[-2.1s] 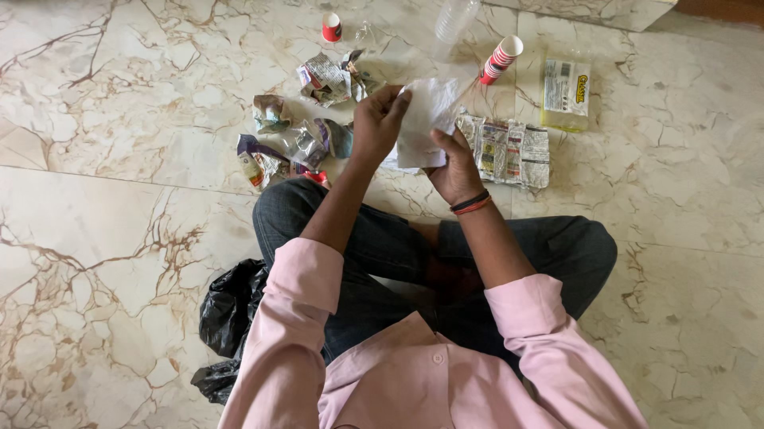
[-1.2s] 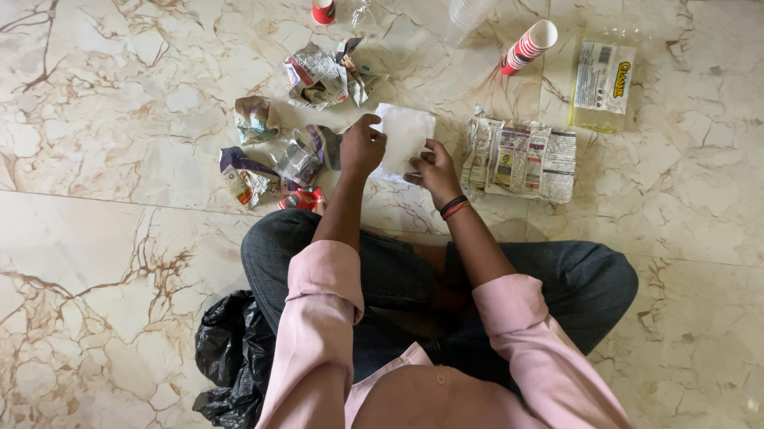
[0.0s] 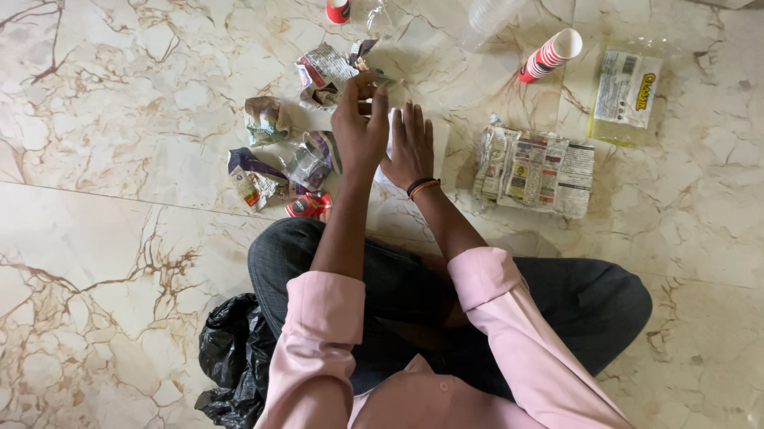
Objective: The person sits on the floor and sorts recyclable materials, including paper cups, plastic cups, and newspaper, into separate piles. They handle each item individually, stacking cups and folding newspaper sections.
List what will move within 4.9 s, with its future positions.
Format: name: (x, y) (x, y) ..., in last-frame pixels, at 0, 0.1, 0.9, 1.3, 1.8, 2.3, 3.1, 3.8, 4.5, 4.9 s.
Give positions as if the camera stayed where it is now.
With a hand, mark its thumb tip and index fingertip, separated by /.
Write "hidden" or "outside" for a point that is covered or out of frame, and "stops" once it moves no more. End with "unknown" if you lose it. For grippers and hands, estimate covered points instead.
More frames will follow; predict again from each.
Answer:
white paper napkin: (427, 145) (433, 145) (412, 158) stops
black plastic bag: (235, 357) (235, 357) (235, 357) (251, 387) (225, 331) stops
red paper cup with black logo: (301, 207) (301, 207) (301, 207) (301, 207) (294, 198) (263, 163) (273, 154) stops
small red paper cup: hidden hidden hidden hidden hidden hidden hidden hidden (290, 193) (307, 130)
purple and white newspaper piece: (254, 178) (254, 178) (254, 178) (254, 178) (252, 173) (224, 147) (229, 139) stops
brown and green newspaper piece: (265, 119) (265, 119) (265, 119) (265, 119) (265, 119) (264, 117) (270, 101) stops
left hand: (382, 90)/(375, 78) (394, 90)/(385, 75) (241, 329)/(162, 303) (246, 346)/(201, 322) (307, 212)/(296, 180) (282, 214)/(239, 172) (318, 244)/(323, 217) (302, 241)/(298, 212) (298, 202)/(288, 183) (311, 143)/(303, 115)
right hand: (379, 149)/(400, 108) (370, 154)/(399, 111) (414, 181)/(437, 150) (408, 190)/(424, 164) (409, 196)/(420, 173) (411, 197)/(420, 178) (414, 196)/(421, 179) (417, 197)/(421, 186) (420, 199)/(421, 190) (414, 181)/(421, 163)

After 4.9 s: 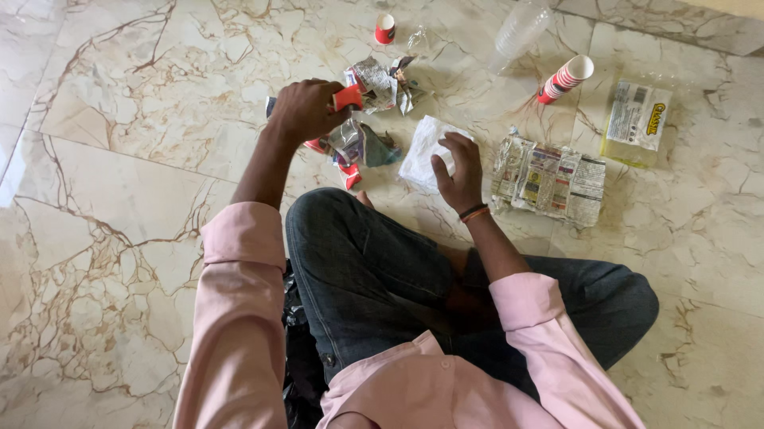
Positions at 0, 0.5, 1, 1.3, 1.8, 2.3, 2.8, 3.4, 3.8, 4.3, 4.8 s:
small red paper cup: (347, 98) (486, 107) (481, 134) (469, 140) (479, 135) (468, 146) (591, 39) (576, 54) (579, 46) (579, 46) hidden
small red paper cup: hidden (410, 123) (436, 145) (443, 156) (447, 156) (443, 153) (438, 135) (439, 133) (440, 133) (450, 105) (594, 53)
left hand: (348, 115)/(344, 94) (431, 138)/(430, 110) (449, 157)/(462, 138) (448, 170)/(471, 135) (457, 171)/(466, 155) (454, 165)/(459, 149) (457, 140)/(458, 114) (455, 141)/(459, 110) (454, 142)/(450, 75) (454, 141)/(436, 61) (450, 138)/(442, 67)
right hand: (432, 155)/(439, 141) (491, 110)/(488, 93) (467, 149)/(471, 116) (485, 141)/(461, 123) (473, 146)/(468, 121) (467, 150)/(472, 146) (582, 52)/(591, 55) (570, 66)/(582, 66) (520, 70)/(530, 56) (463, 125)/(466, 117) (589, 69)/(595, 67)

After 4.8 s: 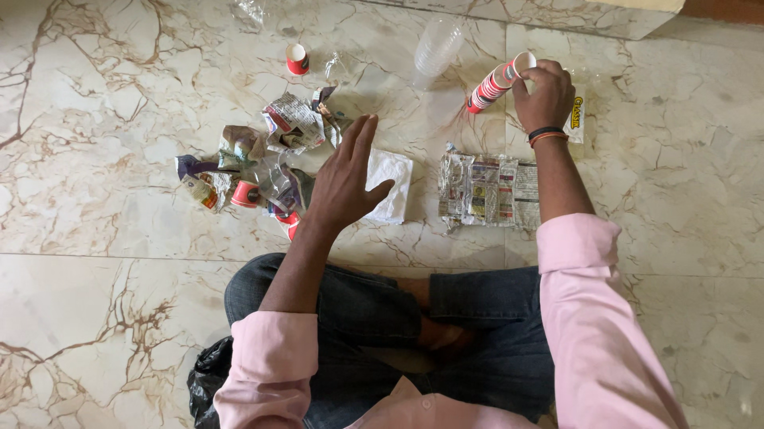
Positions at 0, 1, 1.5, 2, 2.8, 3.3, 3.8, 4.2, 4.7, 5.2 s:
small red paper cup: (522, 66) (502, 75) (502, 75) (502, 75) (502, 75) (502, 75) hidden hidden hidden hidden
dented red paper cup: (289, 223) (281, 229) (306, 176) (351, 161) (369, 176) (468, 94) (516, 68) (509, 71) (513, 71) (518, 63)
left hand: (393, 184)/(371, 114) (167, 139)/(164, 130) (304, 159)/(296, 162) (360, 164)/(347, 152) (381, 183)/(377, 171) (356, 158)/(346, 143) (297, 126)/(290, 121) (286, 130)/(281, 126) (288, 135)/(281, 127) (296, 134)/(289, 128)
right hand: (520, 82)/(524, 79) (290, 238)/(278, 212) (318, 170)/(326, 158) (356, 177)/(353, 141) (364, 198)/(363, 160) (457, 104)/(475, 75) (504, 79)/(527, 62) (501, 85)/(520, 64) (502, 78)/(516, 62) (507, 74)/(525, 58)

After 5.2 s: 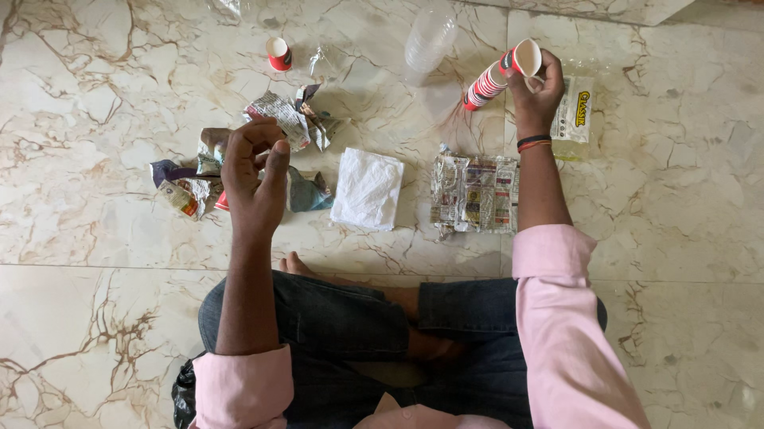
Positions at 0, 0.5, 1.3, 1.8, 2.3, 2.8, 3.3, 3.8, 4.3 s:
dented red paper cup: (523, 60) (509, 71) (512, 76) (512, 76) (512, 76) (512, 76) hidden hidden hidden
red paper cup with white interior: (279, 55) (279, 55) (279, 55) (270, 71) (483, 64) (542, 66) (529, 66) (524, 65) (518, 63)
left hand: (283, 142)/(276, 135) (289, 143)/(282, 136) (207, 150)/(210, 142) (244, 149)/(246, 141) (281, 153)/(279, 144) (344, 163)/(337, 153) (364, 173)/(358, 159) (360, 173)/(352, 155) (212, 140)/(206, 128)
right hand: (510, 71)/(531, 54) (506, 84)/(519, 67) (313, 79)/(304, 60) (281, 74)/(271, 57) (472, 76)/(497, 36) (530, 79)/(560, 46) (519, 79)/(547, 44) (512, 84)/(538, 54) (497, 90)/(537, 43)

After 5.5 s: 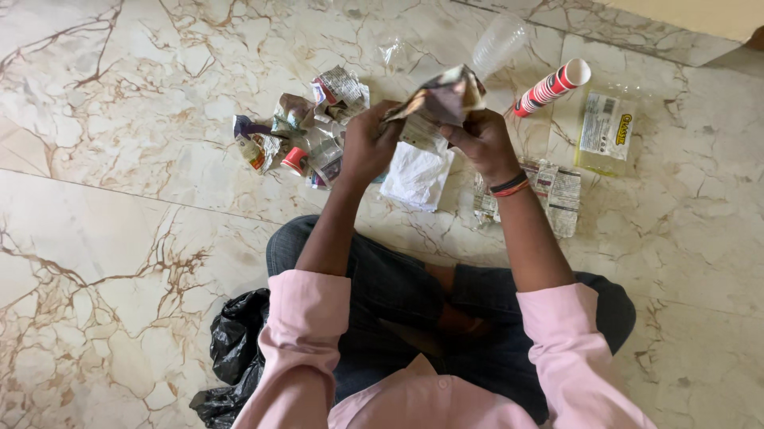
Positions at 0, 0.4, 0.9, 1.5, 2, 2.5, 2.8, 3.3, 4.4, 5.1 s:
beige newspaper piece with dark picture: (439, 100) (458, 134) (445, 159) (490, 183) (523, 183) (535, 195) stops
purple and white newspaper piece: (258, 142) (258, 142) (258, 142) (258, 142) (258, 142) (258, 142) (249, 149) (251, 143) (371, 134) (449, 133)
teal newspaper piece: (368, 167) (368, 167) (368, 167) (368, 167) (368, 167) (368, 167) (354, 168) (362, 113) (415, 152) (445, 152)
left hand: (401, 119)/(402, 109) (427, 136)/(418, 153) (422, 133)/(432, 143) (443, 152)/(447, 165) (414, 123)/(416, 124) (255, 122)/(255, 123) (246, 142)/(225, 142) (237, 151)/(235, 156) (334, 107)/(329, 111) (394, 137)/(394, 139)
right hand: (445, 130)/(444, 118) (467, 135)/(470, 114) (488, 138)/(489, 117) (536, 153)/(518, 167) (572, 169)/(597, 169) (408, 163)/(416, 139) (360, 154)/(359, 135) (380, 85)/(378, 91) (447, 131)/(445, 123) (463, 152)/(462, 143)

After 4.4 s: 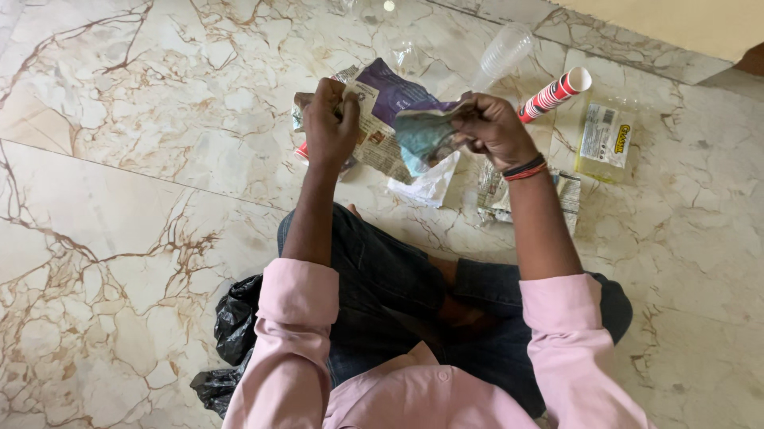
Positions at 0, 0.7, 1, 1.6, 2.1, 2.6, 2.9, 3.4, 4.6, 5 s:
purple and white newspaper piece: (388, 116) (456, 118) (461, 112) (492, 132) (535, 184) stops
teal newspaper piece: (426, 136) (447, 138) (444, 139) (492, 156) (540, 191) (537, 192) (526, 193) (535, 193) stops
white newspaper piece with pink print: (354, 92) (354, 92) (354, 92) (354, 92) (354, 92) (354, 92) (354, 92) (354, 92) (400, 96) (463, 116)
left hand: (353, 95)/(348, 99) (407, 127)/(407, 130) (424, 138)/(401, 105) (429, 141)/(427, 153) (429, 143)/(428, 143) (438, 143)/(433, 140) (398, 125)/(394, 119) (277, 121)/(271, 118) (353, 69)/(351, 74) (423, 91)/(424, 97)
right hand: (456, 123)/(455, 115) (470, 145)/(469, 137) (473, 140)/(483, 143) (519, 158)/(535, 136) (555, 195)/(560, 191) (520, 178)/(529, 165) (493, 182)/(513, 166) (496, 158)/(542, 134) (446, 92)/(446, 91) (496, 121)/(496, 119)

